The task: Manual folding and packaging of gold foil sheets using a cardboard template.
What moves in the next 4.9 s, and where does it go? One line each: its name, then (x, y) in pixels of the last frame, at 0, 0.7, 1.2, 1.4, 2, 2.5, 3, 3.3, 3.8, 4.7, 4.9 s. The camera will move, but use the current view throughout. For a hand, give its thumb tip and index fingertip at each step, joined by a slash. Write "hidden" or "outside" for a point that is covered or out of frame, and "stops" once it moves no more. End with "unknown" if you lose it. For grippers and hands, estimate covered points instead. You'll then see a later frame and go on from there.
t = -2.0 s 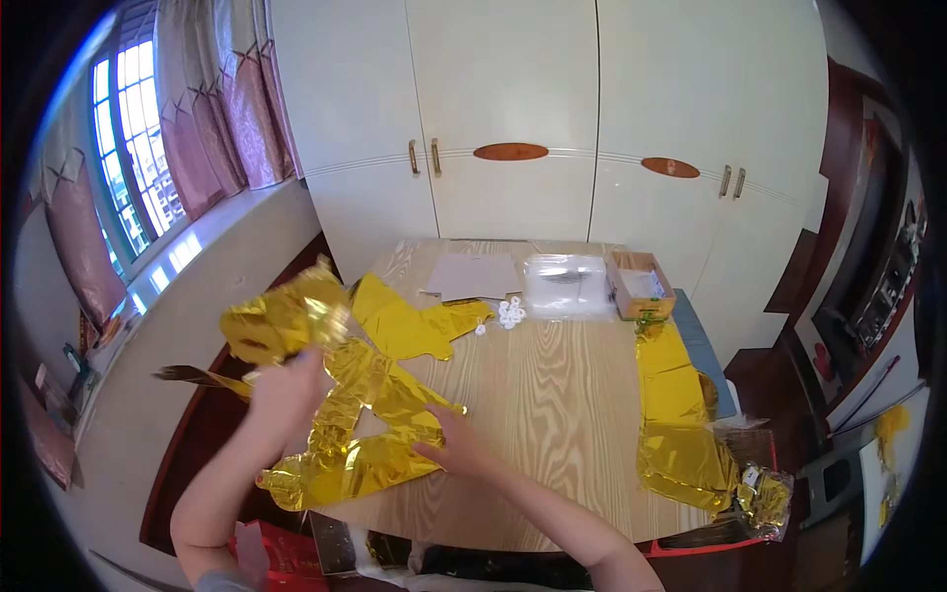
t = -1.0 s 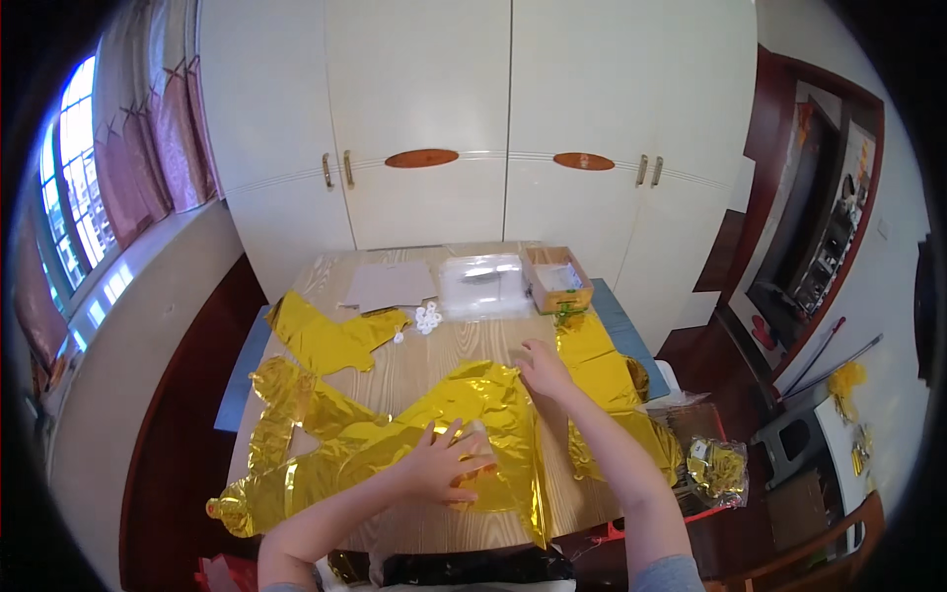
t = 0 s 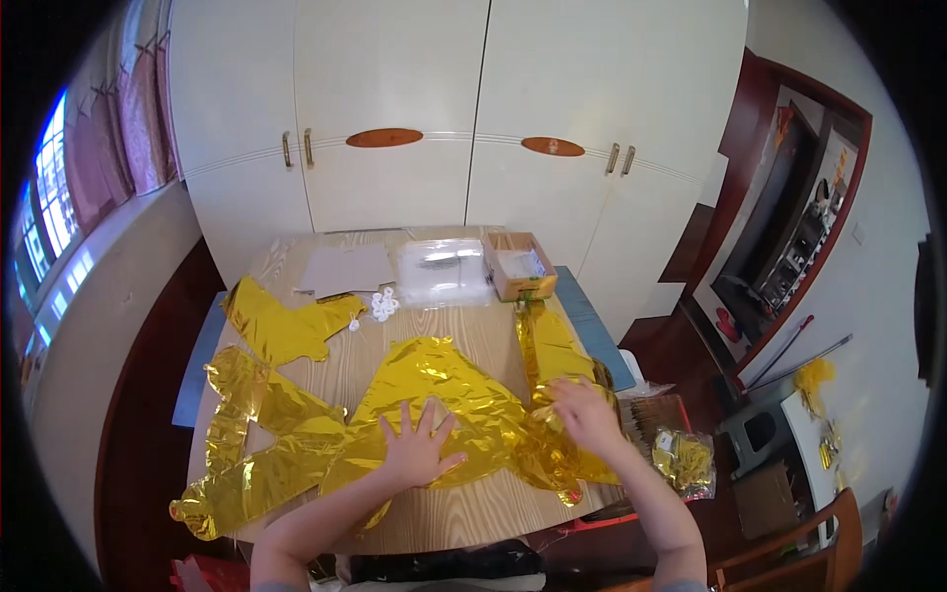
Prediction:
gold foil letter L balloon: (565, 411) (447, 446) (437, 443) stops
gold foil angled balloon with tab: (287, 330) (287, 330) (287, 330) (287, 330) (287, 330) (273, 323) (265, 322) (264, 327) (260, 326) stops
left hand: (463, 457)/(450, 417) (444, 440)/(435, 400) unknown
right hand: (558, 409)/(549, 397) (434, 511)/(435, 492) (521, 447)/(523, 419) (518, 451)/(520, 423) (484, 462)/(484, 433) (429, 441)/(426, 410) (309, 361)/(309, 352) (309, 354)/(314, 350) (302, 342)/(307, 341) stops

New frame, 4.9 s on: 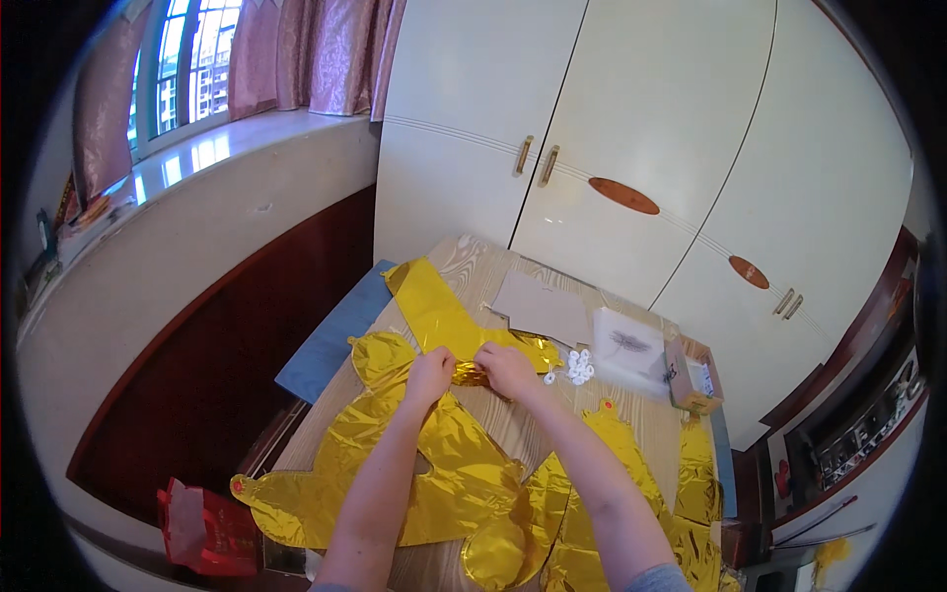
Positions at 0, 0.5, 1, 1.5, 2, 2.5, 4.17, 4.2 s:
gold foil angled balloon with tab: (451, 336) (451, 336) (449, 335) (451, 332) (454, 333) (464, 333) (366, 231) (381, 245)
left hand: (453, 358)/(447, 359) (449, 354)/(450, 356) (460, 367)/(450, 357) (464, 367)/(450, 354) (451, 363)/(448, 358) (445, 356)/(445, 354) (370, 137)/(369, 132) (381, 150)/(378, 143)
right hand: (478, 370)/(477, 364) (474, 378)/(477, 373) (470, 364)/(476, 363) (482, 361)/(486, 360) (480, 376)/(481, 370) (474, 388)/(470, 374) (521, 353)/(548, 336) (530, 350)/(555, 337)

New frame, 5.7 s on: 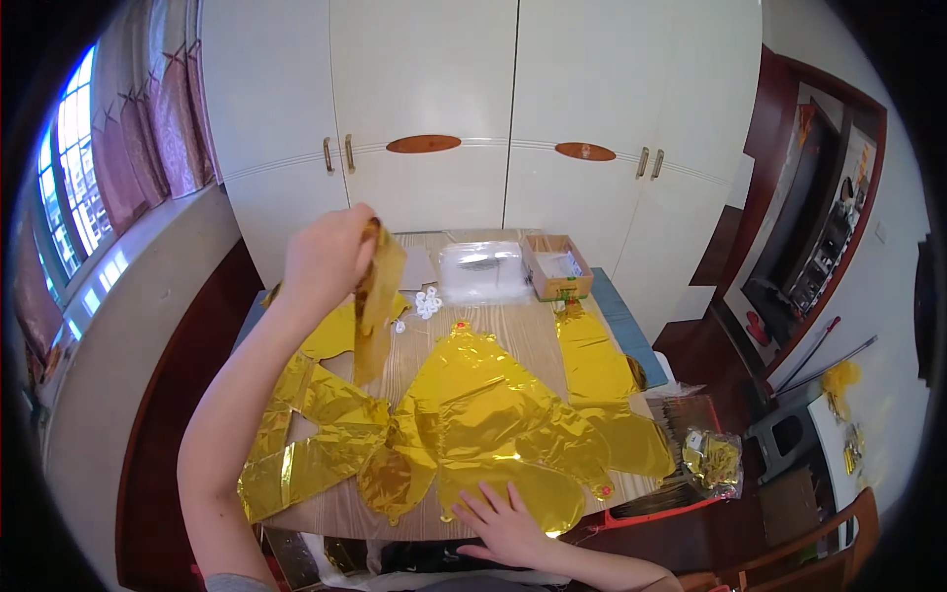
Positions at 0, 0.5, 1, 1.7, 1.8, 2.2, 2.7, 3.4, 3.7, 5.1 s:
gold foil angled balloon with tab: (376, 296) (509, 355) (483, 449) (506, 402) (500, 411) (491, 449) (486, 446) (481, 453) (480, 452) (489, 448)
left hand: (368, 233)/(367, 219) (481, 369)/(488, 359) (445, 513)/(456, 501) (435, 367)/(445, 354) (441, 411)/(449, 398) (437, 464)/(445, 451) (474, 462)/(482, 421) stops
right hand: (459, 548)/(457, 504) (490, 389)/(552, 324) (555, 489)/(544, 484) (578, 424)/(567, 419) (562, 474)/(553, 471) (534, 526)/(525, 521) (534, 526)/(526, 522) (543, 526)/(534, 516) (541, 525)/(533, 520) (525, 414)/(528, 397)

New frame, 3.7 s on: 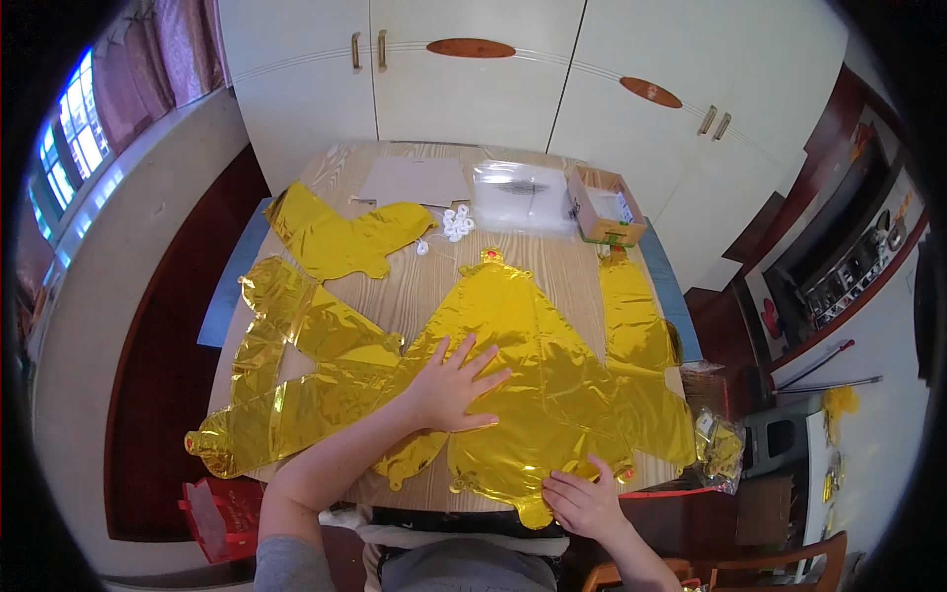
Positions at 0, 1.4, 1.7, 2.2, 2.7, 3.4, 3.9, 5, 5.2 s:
left hand: (494, 420)/(507, 371) (487, 416)/(505, 371) (488, 417)/(504, 372) (488, 417)/(495, 376) (484, 409)/(494, 371) (519, 389)/(538, 362) (522, 395)/(542, 363) stops
right hand: (554, 501)/(547, 495) (554, 371)/(557, 349) (552, 395)/(541, 366) (536, 381)/(535, 351) (531, 399)/(530, 332) (533, 405)/(528, 327) (576, 477)/(584, 439) (563, 497)/(572, 493) (546, 500)/(558, 494)

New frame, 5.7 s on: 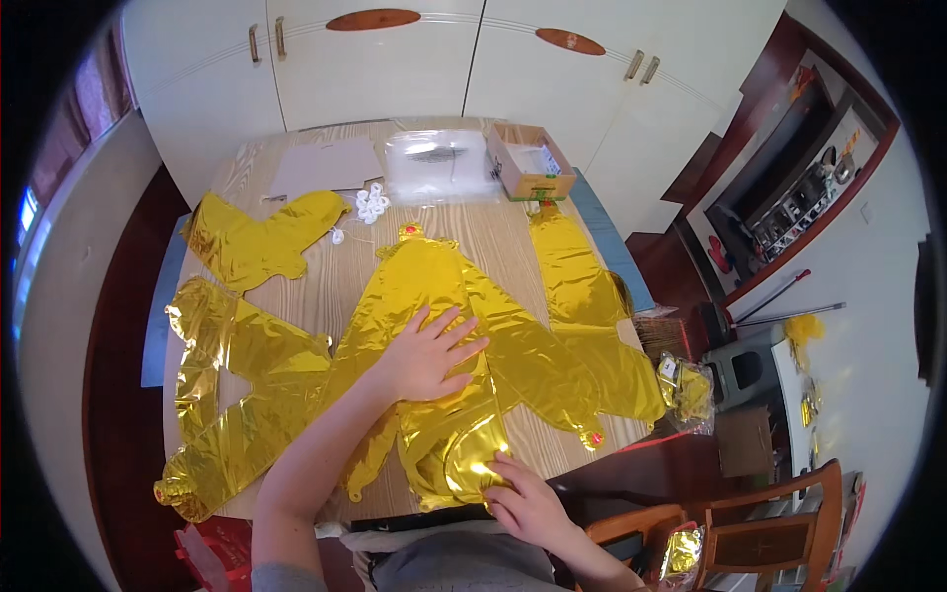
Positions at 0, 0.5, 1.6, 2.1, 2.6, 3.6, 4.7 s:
right hand: (488, 507)/(488, 492) (518, 451)/(509, 417) (489, 470)/(488, 429) (500, 458)/(485, 429) (494, 464)/(491, 403) (497, 493)/(494, 408) (522, 495)/(511, 491)

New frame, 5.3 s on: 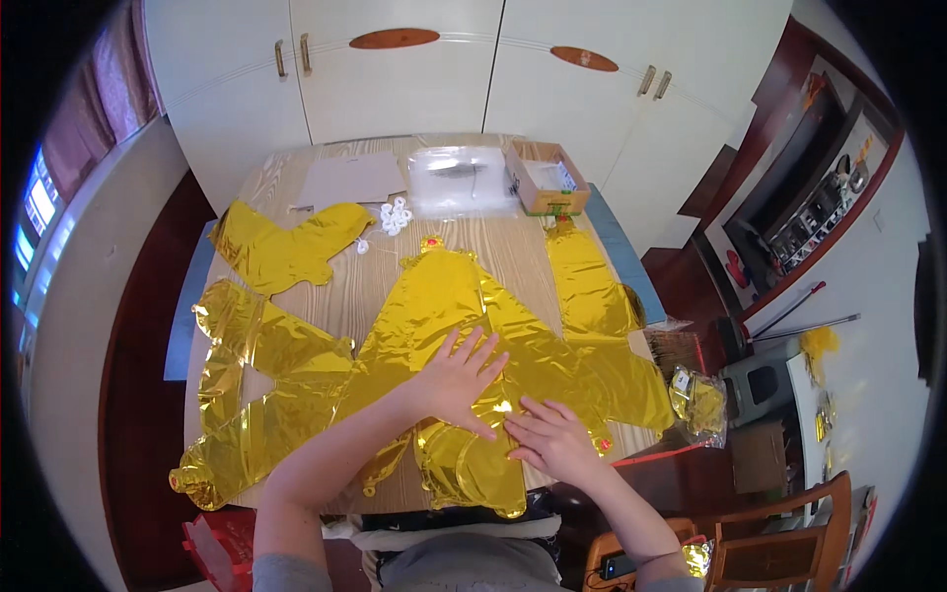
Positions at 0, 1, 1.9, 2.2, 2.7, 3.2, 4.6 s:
gold foil letter A balloon: (513, 333) (514, 341) (499, 351) (479, 364) (479, 353) (471, 352) (469, 352)
gold foil angled balloon with tab: (459, 410) (475, 434) stops
right hand: (511, 456)/(509, 424) (563, 386)/(581, 357) (484, 421)/(500, 395) (454, 422)/(464, 405) (520, 399)/(509, 378) (522, 411)/(511, 385) (525, 415)/(511, 389)

